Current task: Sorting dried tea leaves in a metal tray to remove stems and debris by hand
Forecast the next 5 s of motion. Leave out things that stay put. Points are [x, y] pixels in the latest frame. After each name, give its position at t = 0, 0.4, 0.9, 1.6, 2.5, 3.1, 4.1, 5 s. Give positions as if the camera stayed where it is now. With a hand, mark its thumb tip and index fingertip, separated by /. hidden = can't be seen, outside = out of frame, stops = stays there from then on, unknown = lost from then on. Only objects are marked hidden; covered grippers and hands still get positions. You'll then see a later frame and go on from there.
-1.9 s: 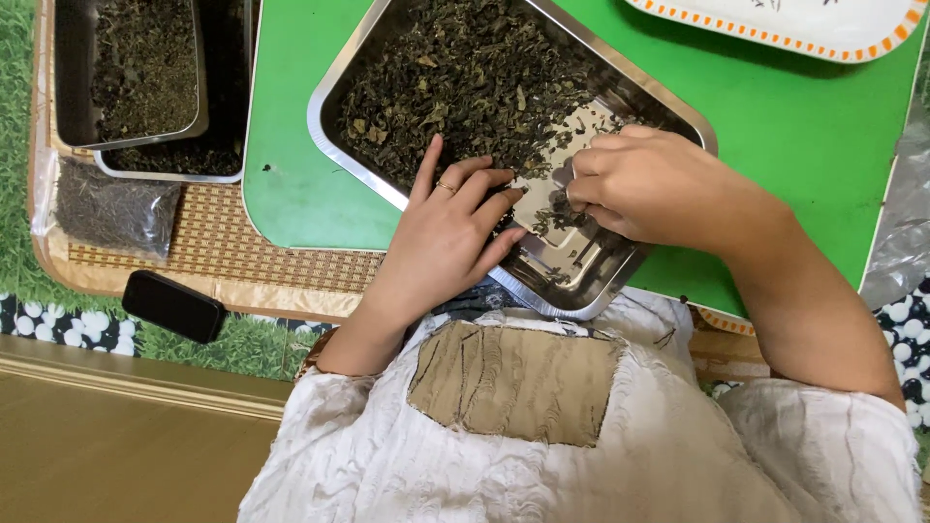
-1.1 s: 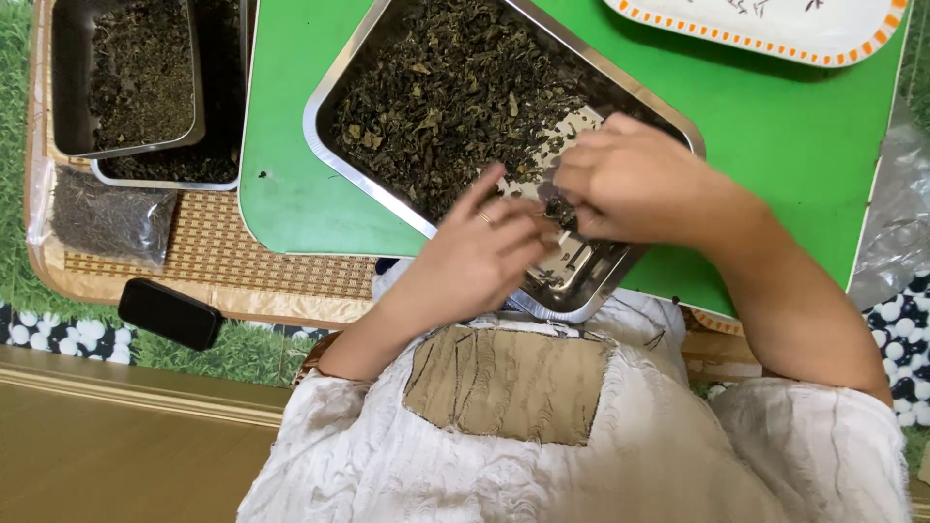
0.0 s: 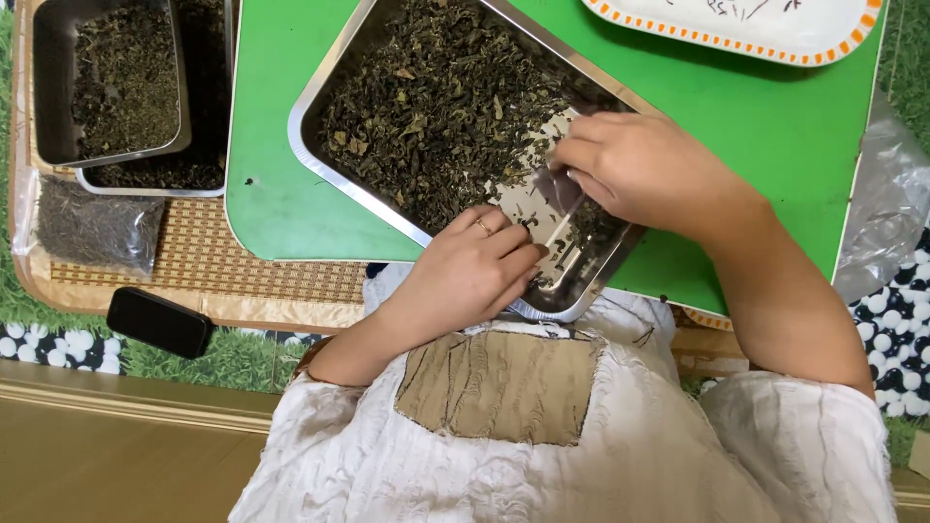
left hand: [540, 268]/[529, 259] [482, 211]/[483, 199] [478, 202]/[482, 190] [459, 179]/[463, 169] [421, 139]/[435, 126] [423, 138]/[437, 126] [425, 139]/[441, 132] [518, 239]/[511, 198]
right hand: [576, 182]/[573, 166] [549, 218]/[550, 210] [549, 187]/[551, 180] [538, 194]/[535, 185] [719, 45]/[716, 32] [594, 221]/[584, 186] [584, 197]/[582, 188] [592, 181]/[585, 176]

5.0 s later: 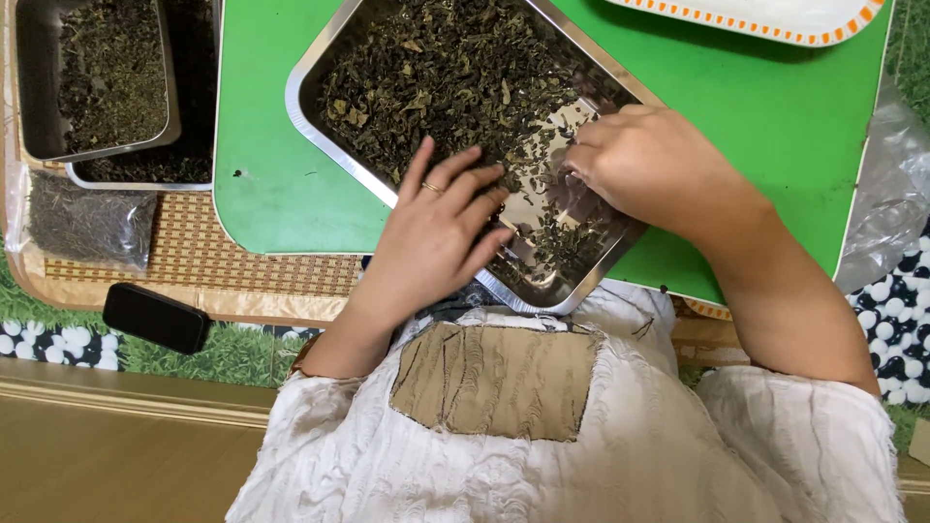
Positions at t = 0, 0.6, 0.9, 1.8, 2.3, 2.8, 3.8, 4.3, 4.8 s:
left hand: [516, 234]/[509, 193] [490, 203]/[485, 168] [491, 203]/[488, 170] [490, 201]/[490, 170] [483, 189]/[486, 161] [477, 180]/[481, 158] [476, 180]/[481, 161] [460, 164]/[473, 151] [454, 159]/[469, 149]
right hand: [591, 174]/[584, 169] [565, 166]/[580, 160] [568, 166]/[566, 166] [567, 161]/[558, 145] [568, 198]/[576, 198] [589, 203]/[570, 212] [580, 194]/[575, 196] [690, 16]/[695, 19] [676, 15]/[680, 4]

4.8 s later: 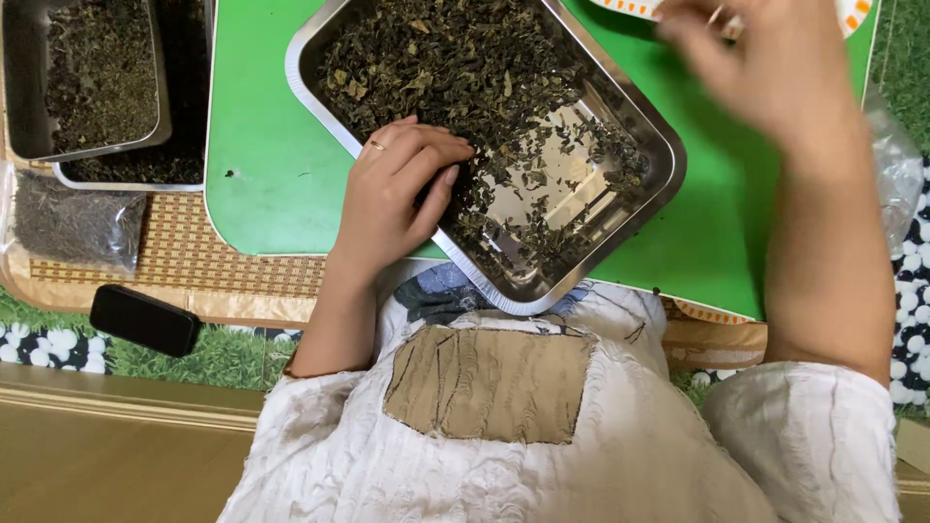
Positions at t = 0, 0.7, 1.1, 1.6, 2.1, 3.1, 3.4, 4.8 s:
right hand: [670, 25]/[673, 14] [586, 174]/[580, 169] [582, 179]/[577, 176] [577, 205]/[585, 193] [590, 173]/[609, 169] [583, 182]/[602, 184] [590, 185]/[588, 173] [595, 170]/[593, 162]

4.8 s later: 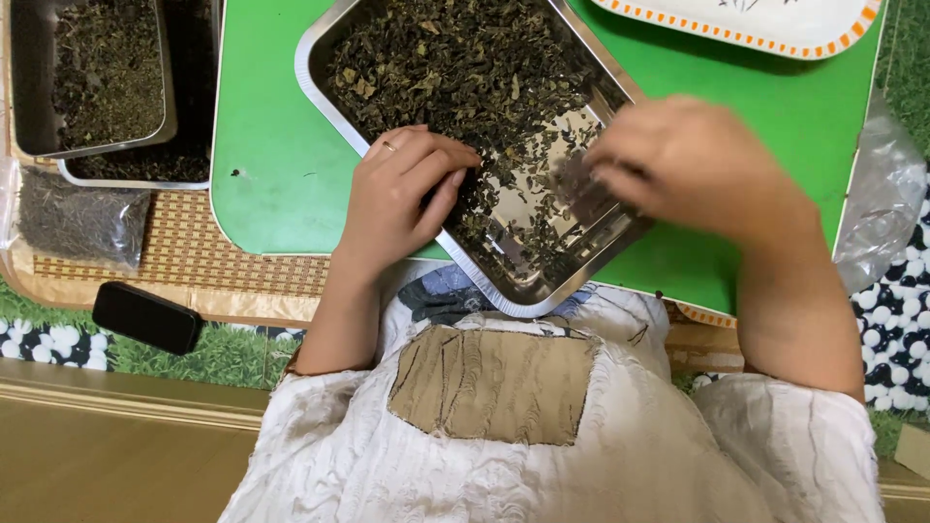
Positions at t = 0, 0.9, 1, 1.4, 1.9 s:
right hand: [599, 173]/[598, 165] [581, 188]/[597, 180] [611, 158]/[618, 156] [722, 36]/[735, 13] [555, 212]/[562, 198]

